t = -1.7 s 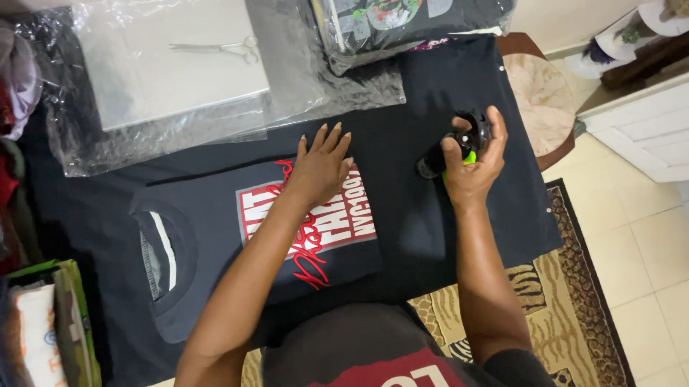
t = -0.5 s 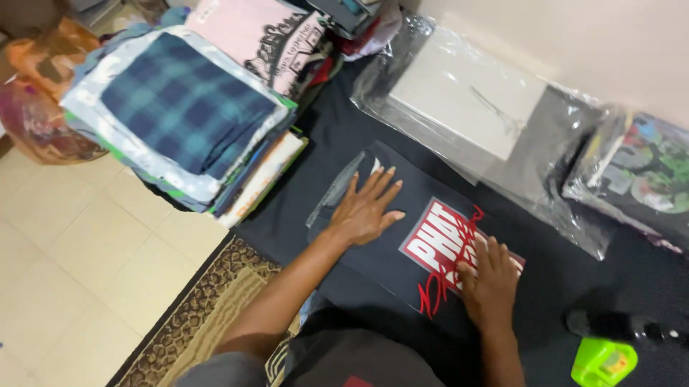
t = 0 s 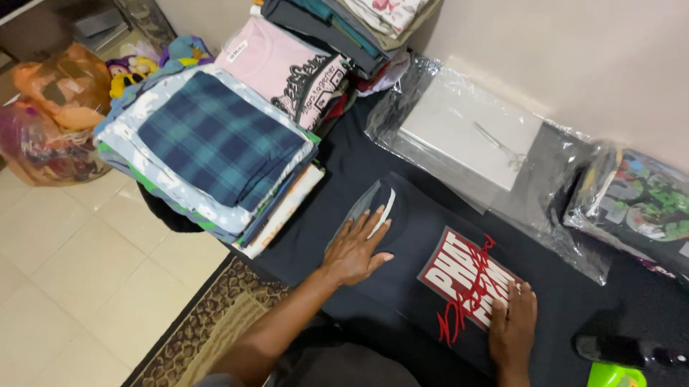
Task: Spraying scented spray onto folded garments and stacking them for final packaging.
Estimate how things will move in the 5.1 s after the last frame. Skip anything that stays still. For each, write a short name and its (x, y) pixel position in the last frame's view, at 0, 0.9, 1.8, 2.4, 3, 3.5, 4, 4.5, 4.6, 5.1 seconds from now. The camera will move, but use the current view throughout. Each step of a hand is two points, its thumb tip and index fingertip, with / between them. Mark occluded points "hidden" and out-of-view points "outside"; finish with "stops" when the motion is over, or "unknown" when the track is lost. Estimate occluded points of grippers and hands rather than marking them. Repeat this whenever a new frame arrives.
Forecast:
folded navy and teal plaid garment: (221, 140) (221, 140) (212, 122) (216, 109) (196, 133) (209, 135) (197, 124) (192, 129) (189, 125) (264, 41)
left hand: (389, 258)/(387, 222) (334, 240)/(338, 215) (202, 176)/(211, 148) (145, 138)/(155, 123) (127, 167)/(142, 158) (134, 170)/(151, 166) (153, 173)/(159, 164) (157, 177)/(166, 174) (141, 168)/(155, 167) (222, 45)/(229, 40)
right hand: (498, 299)/(513, 283) (481, 263)/(496, 256) (243, 197)/(232, 146) (253, 109)/(252, 81) (245, 174)/(256, 131) (270, 143)/(287, 133) (258, 135)/(254, 119) (222, 139)/(226, 125) (228, 131)/(228, 118) (297, 61)/(303, 48)

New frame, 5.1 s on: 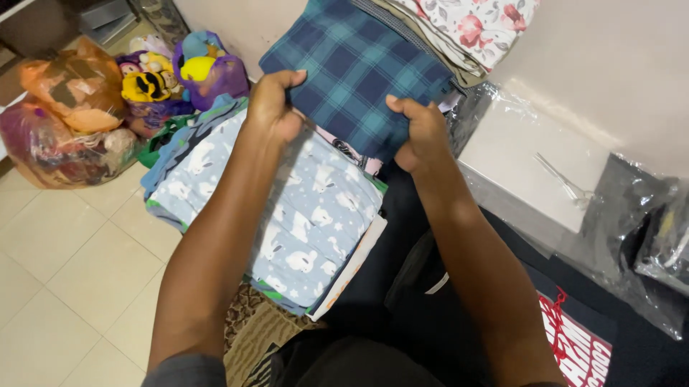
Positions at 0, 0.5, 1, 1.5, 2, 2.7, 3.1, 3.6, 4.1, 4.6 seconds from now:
folded navy and teal plaid garment: (353, 75) (364, 94) stops
folded light blue bunny-print garment: (285, 204) (285, 204) (285, 204) (270, 167) (276, 171) (277, 167) (298, 176) (436, 244) (540, 328) (532, 333)
left hand: (299, 74)/(303, 66) (278, 65)/(281, 64) (232, 156)/(222, 136) (316, 260)/(307, 190) (301, 214)/(306, 187) (278, 219)/(299, 199) (266, 160)/(303, 146) (375, 211)/(414, 215) (461, 272)/(478, 275) (467, 295)/(468, 268)
right hand: (392, 100)/(392, 82) (433, 121)/(430, 112) (362, 239)/(351, 213) (345, 204)/(336, 195) (362, 205)/(339, 207) (331, 172)/(314, 147) (359, 201)/(348, 173) (492, 304)/(483, 265) (567, 370)/(567, 333) (566, 366)/(576, 336)

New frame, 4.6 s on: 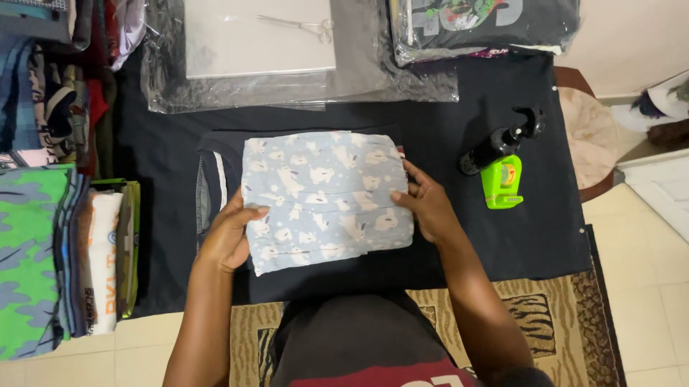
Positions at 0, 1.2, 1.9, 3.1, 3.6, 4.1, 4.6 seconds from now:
left hand: (263, 210)/(264, 182) (260, 153)/(236, 126) (298, 167)/(282, 145) (307, 166)/(294, 143) (296, 162)/(278, 145) (319, 198)/(298, 170) (281, 203)/(257, 178)
right hand: (393, 195)/(399, 161) (394, 142)/(400, 130) (363, 167)/(373, 145) (319, 190)/(325, 155) (378, 158)/(390, 134) (341, 211)/(354, 171) (453, 190)/(470, 177)

